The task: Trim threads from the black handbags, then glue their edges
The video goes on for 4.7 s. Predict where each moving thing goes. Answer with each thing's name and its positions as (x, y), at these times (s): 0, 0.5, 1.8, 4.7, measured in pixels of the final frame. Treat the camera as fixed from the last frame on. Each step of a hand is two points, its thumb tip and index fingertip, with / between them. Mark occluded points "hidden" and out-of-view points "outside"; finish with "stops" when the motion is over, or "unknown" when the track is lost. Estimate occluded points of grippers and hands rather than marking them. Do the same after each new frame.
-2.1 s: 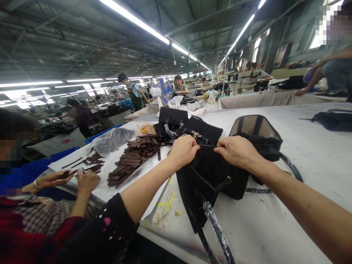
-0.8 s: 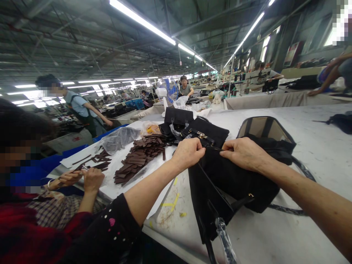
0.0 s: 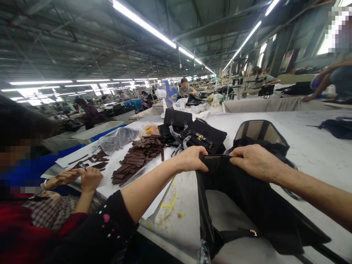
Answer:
black handbag shell with wrapped handles: (245, 197) (246, 194) (243, 196) outside
left hand: (207, 169)/(206, 160) (208, 160)/(207, 160) (207, 156)/(203, 158) (224, 188)/(216, 189)
right hand: (233, 158)/(233, 164) (234, 157)/(229, 158) (214, 155)/(215, 158) (324, 139)/(315, 141)

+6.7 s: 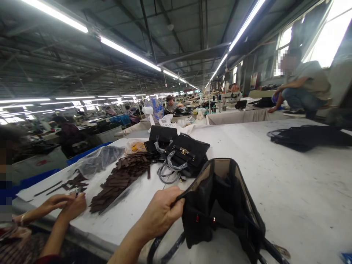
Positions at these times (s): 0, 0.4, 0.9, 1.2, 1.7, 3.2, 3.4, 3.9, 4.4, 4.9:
black handbag shell with tan lining: (223, 205) (219, 206) (222, 205) (222, 206) (222, 202) (218, 197) (219, 197) (220, 199) (219, 198) (219, 195)
left hand: (183, 201)/(180, 213) (183, 202)/(190, 201) (188, 199)/(194, 186) (189, 197)/(195, 186) (190, 196)/(196, 188) (192, 187)/(193, 192) (192, 187)/(193, 192) (197, 183)/(201, 177) (203, 176)/(199, 177) (213, 172)/(210, 172)

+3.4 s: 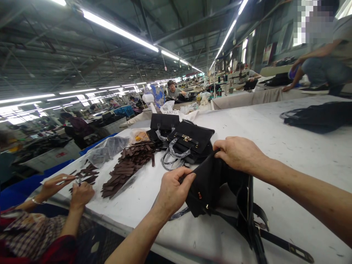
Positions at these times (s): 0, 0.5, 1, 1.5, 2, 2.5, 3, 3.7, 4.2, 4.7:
black handbag shell with tan lining: (223, 183) (224, 186) (223, 184) (223, 181) (224, 183) (221, 183) (220, 185) (229, 197) (236, 196) (232, 193)
left hand: (193, 174)/(194, 180) (199, 170)/(203, 164) (205, 163)/(202, 164) (216, 158)/(213, 158) (221, 153)/(221, 154) (220, 155)/(220, 157) (221, 149)/(217, 153) (212, 167)/(219, 161) (238, 176)/(233, 174) (229, 160)/(226, 162)
right hand: (218, 153)/(217, 152) (218, 153)/(220, 155) (219, 153)/(222, 154) (232, 153)/(228, 148) (235, 147)/(234, 143) (233, 147)/(234, 148) (238, 144)/(231, 139) (262, 200)/(259, 180) (263, 191)/(257, 181) (257, 174)/(255, 173)

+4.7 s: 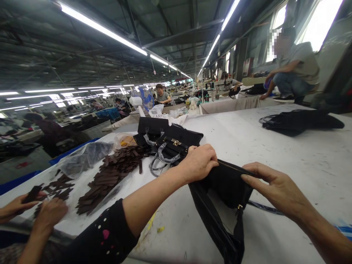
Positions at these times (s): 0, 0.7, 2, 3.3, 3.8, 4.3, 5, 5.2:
black handbag shell with tan lining: (221, 197) (224, 196) (217, 192) (218, 187) (217, 189) (228, 190) (221, 194) (222, 194)
left hand: (217, 164)/(215, 166) (217, 158)/(213, 158) (203, 152)/(200, 155) (195, 152)/(193, 155) (195, 151)/(192, 153) (196, 166)/(196, 160) (200, 160)/(195, 163) (201, 161)/(199, 162)
right hand: (243, 176)/(240, 175) (235, 163)/(236, 167) (216, 157)/(219, 159) (215, 155)/(219, 161) (202, 154)/(205, 155) (219, 156)/(225, 163) (205, 156)/(204, 157) (204, 155)/(205, 157)

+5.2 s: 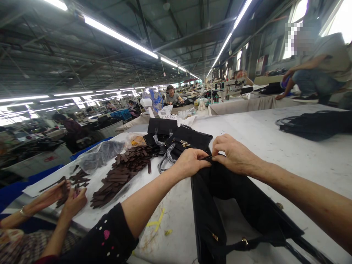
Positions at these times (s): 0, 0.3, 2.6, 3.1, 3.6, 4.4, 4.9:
black handbag shell with tan lining: (235, 202) (235, 202) (317, 127) stops
black handbag shell with straps: hidden hidden hidden (229, 186) (207, 201) (216, 208) (216, 203)
left hand: (212, 165)/(210, 166) (212, 166)/(211, 166) (175, 168)/(173, 157) (177, 189)/(175, 181) (183, 188)/(182, 180) (187, 194)/(184, 188) (187, 195)/(184, 188)

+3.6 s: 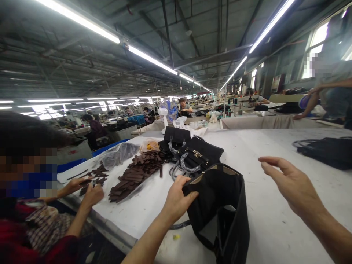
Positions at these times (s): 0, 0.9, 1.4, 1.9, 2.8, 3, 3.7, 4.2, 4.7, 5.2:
black handbag shell with straps: (219, 209) (228, 216) (228, 211) (229, 211) (227, 213) (224, 212) (226, 213) (228, 213) (229, 213) (230, 211)
left hand: (197, 193)/(196, 186) (200, 199)/(198, 193) (201, 200)/(198, 193) (200, 200)/(198, 193) (199, 193)/(199, 192) (199, 192)/(199, 192) (198, 190)/(198, 191) (195, 188)/(195, 192) (192, 188)/(192, 192) (207, 180)/(206, 181)

